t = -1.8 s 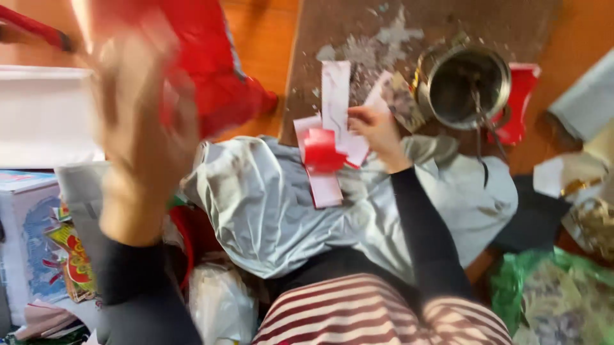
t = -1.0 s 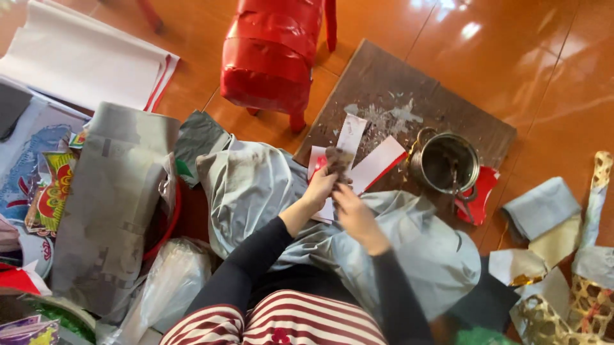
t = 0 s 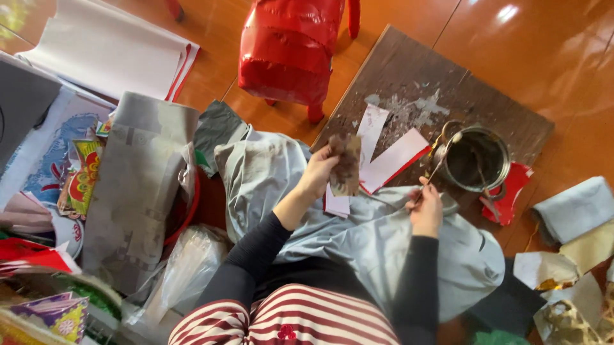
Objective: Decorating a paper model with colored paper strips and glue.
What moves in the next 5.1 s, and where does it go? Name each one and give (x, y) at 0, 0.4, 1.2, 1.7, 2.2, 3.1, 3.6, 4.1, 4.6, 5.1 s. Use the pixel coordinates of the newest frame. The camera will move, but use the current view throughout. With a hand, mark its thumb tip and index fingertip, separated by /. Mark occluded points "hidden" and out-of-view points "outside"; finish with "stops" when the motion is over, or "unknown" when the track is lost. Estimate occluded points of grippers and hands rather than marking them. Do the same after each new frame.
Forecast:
gray floral paper piece: (344, 165) (348, 159) (350, 155) (343, 142) (351, 145) (330, 147) (283, 146) outside outside outside
thin glue brush: (434, 172) (376, 196) (363, 180) (356, 193) (369, 196) (487, 179) stops
left hand: (340, 155)/(349, 149) (339, 153)/(343, 135) (338, 149)/(343, 135) (329, 138)/(344, 129) (332, 140)/(351, 136) (320, 146)/(341, 142) (291, 160)/(294, 133) outside outside outside
right hand: (428, 184)/(426, 176) (397, 203)/(397, 188) (383, 210)/(382, 194) (377, 224)/(375, 208) (390, 225)/(388, 205) (347, 183)/(339, 176) (283, 135)/(283, 131) outside outside outside

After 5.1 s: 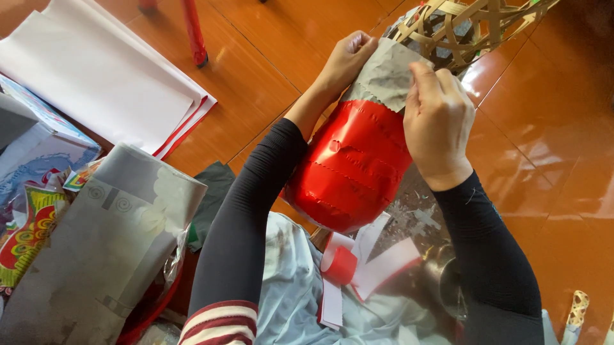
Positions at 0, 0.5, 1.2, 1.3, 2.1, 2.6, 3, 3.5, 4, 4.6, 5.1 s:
red paper and bamboo horse model: (363, 139) (363, 139) (375, 133) (379, 137) (388, 165) stops
gray floral paper piece: (389, 73) (388, 71) (401, 66) (403, 67) hidden hidden hidden hidden hidden hidden (407, 83)
red paper strip with white back: (370, 235) (370, 235) (370, 235) (370, 235) (370, 235) (370, 235) (395, 225) (392, 223) (381, 208) (412, 222) (400, 202)
red paper strip with white back: (386, 267) (386, 267) (386, 267) (386, 267) (386, 267) (386, 267) (386, 267) (386, 267) (411, 243) (406, 250) (406, 250)
curled red and white paper strip: (338, 265) (338, 265) (338, 265) (338, 265) (338, 265) (365, 253) (357, 266) (355, 265) (354, 277) stops
left hand: (376, 38)/(376, 49) (365, 40)/(375, 32) (367, 41)/(386, 40) (369, 38)/(391, 44) (343, 237)/(346, 234) (361, 267)/(368, 235) (351, 299)/(355, 288) (362, 256)/(367, 234) (376, 224)/(377, 224) (424, 236)/(419, 231) (382, 173)/(381, 171)
right hand: (414, 82)/(413, 71) (417, 81)/(421, 70) (408, 94)/(436, 63) (412, 94)/(442, 62) (388, 282)/(395, 272) (384, 281)/(390, 268) (392, 269)/(395, 265) (403, 256)/(404, 253) (391, 250)/(396, 238) (414, 229)/(407, 222) (445, 214)/(439, 213)

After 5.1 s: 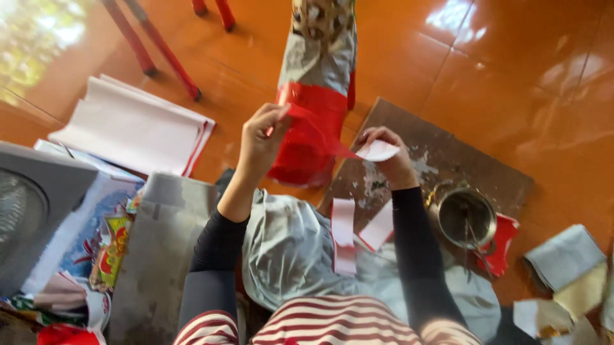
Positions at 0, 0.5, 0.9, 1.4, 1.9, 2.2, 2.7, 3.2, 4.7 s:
thin glue brush: (466, 235) (466, 235) (466, 235) (466, 235) (466, 235) (473, 195) (478, 205) (438, 200) (411, 175)
red paper strip with white back: (334, 142) (308, 78) (308, 76) (316, 62) stops
red paper strip with white back: (378, 226) (378, 226) (378, 226) (378, 226) (378, 226) (378, 226) (378, 226) (436, 184) (420, 131)
left hand: (289, 118)/(293, 118) (254, 67)/(266, 64) (267, 74)/(273, 79) (263, 68)/(269, 55) (245, 93)/(254, 85) (280, 182)/(282, 184) (379, 212)/(368, 196) (361, 200)/(360, 197) (369, 174)/(368, 169)
right hand: (377, 142)/(372, 142) (363, 91)/(355, 95) (348, 91)/(339, 94) (356, 91)/(359, 71) (370, 119)/(364, 105) (452, 202)/(462, 201) (465, 227)/(475, 210) (422, 223)/(414, 217) (415, 209)/(414, 201)

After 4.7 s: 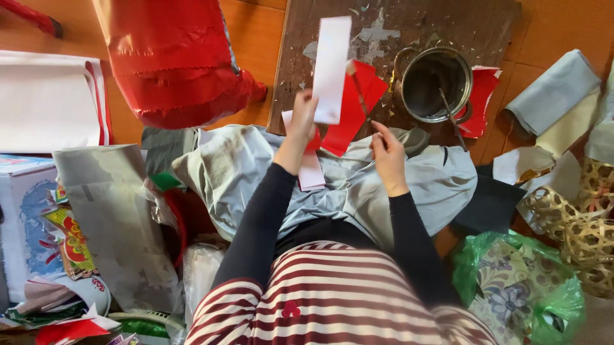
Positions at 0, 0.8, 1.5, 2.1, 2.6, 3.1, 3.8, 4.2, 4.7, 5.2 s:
red paper and bamboo horse model: (168, 53) (168, 53) (168, 53) (168, 53) (168, 53) (168, 53) (168, 53) (168, 53) (167, 35) (181, 119)
thin glue brush: (361, 96) (332, 130) (338, 163) (326, 85) (366, 88) (372, 125) (407, 135) (429, 141) stops
red paper strip with white back: (331, 70) (325, 105) (327, 103) (326, 105) (327, 102) (319, 119) (187, 34) outside outside (172, 71)
left hand: (318, 96)/(316, 90) (317, 129)/(325, 128) (317, 128)/(326, 126) (318, 129)/(327, 127) (318, 145)/(327, 134) (319, 133)/(324, 122) (78, 42)/(102, 44) outside outside outside
right hand: (374, 134)/(371, 124) (355, 157)/(347, 142) (357, 185)/(353, 175) (341, 114)/(335, 97) (369, 113)/(368, 96) (389, 132)/(377, 128) outside outside outside (222, 22)/(192, 19)

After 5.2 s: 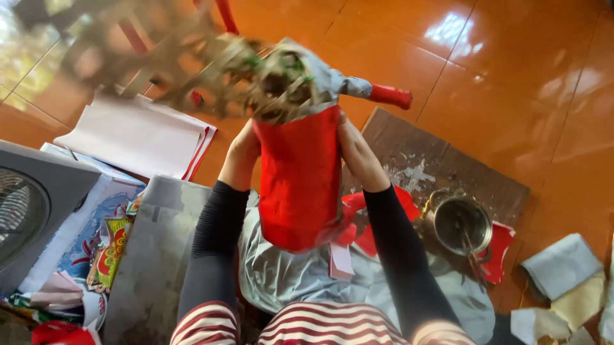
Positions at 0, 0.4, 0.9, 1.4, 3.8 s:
red paper and bamboo horse model: (297, 158) (297, 213) (295, 227) (290, 226) (288, 106)
red paper strip with white back: (297, 132) (286, 178) (289, 190) (279, 186) hidden
left hand: (285, 83)/(307, 85) (276, 142)/(295, 138) (265, 182)/(282, 172) (272, 184)/(291, 176) (269, 159)/(256, 146)
right hand: (345, 114)/(323, 109) (341, 177)/(337, 157) (333, 194)/(328, 165) (349, 188)/(341, 161) unknown

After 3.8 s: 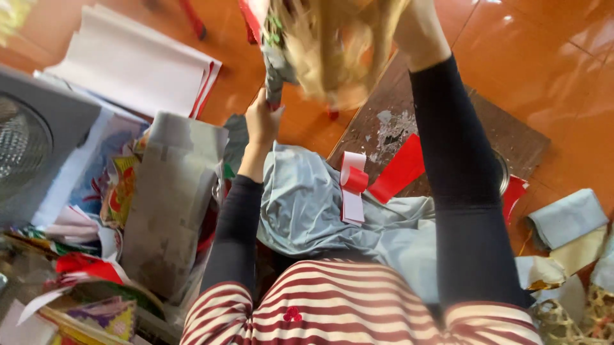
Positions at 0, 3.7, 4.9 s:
red paper and bamboo horse model: (312, 43) (276, 24) (279, 56)
left hand: (284, 107)/(272, 91) outside (214, 53)/(188, 13)

